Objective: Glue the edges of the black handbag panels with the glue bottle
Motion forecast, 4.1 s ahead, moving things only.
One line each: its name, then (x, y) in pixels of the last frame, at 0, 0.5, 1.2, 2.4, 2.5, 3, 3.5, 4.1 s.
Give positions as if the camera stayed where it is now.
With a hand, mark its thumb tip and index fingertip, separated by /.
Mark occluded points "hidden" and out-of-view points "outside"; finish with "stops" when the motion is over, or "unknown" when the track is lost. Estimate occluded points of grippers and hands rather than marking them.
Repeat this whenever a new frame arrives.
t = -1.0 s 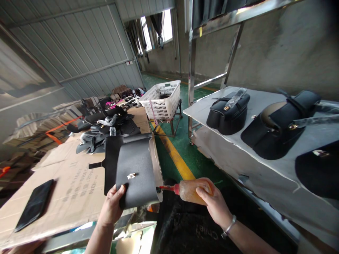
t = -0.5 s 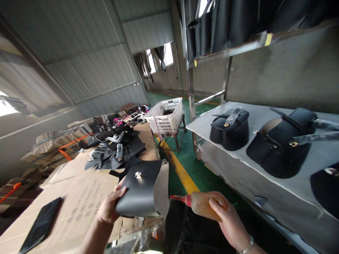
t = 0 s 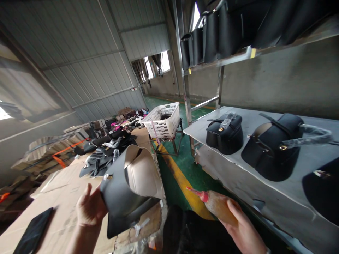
amber glue bottle with red nozzle: (217, 205) (215, 206) (211, 213) (199, 205) (198, 202) (196, 198) (202, 210) (202, 212)
black handbag panel with metal clasp: (130, 189) (134, 178) (141, 202) (143, 209) stops
left hand: (101, 178)/(111, 177) (109, 170)/(110, 164) (132, 211)/(130, 206) (135, 215)/(132, 210) stops
right hand: (226, 199)/(220, 198) (223, 200)/(216, 197) (219, 207)/(216, 207) (204, 199)/(205, 198) (204, 196)/(205, 196) (200, 192)/(202, 192) (206, 202)/(206, 203) (207, 204)/(206, 205)

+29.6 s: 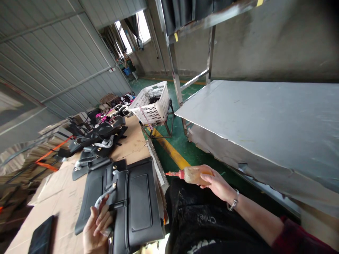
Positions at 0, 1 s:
left hand: (100, 210)/(106, 198) (102, 201)/(110, 187)

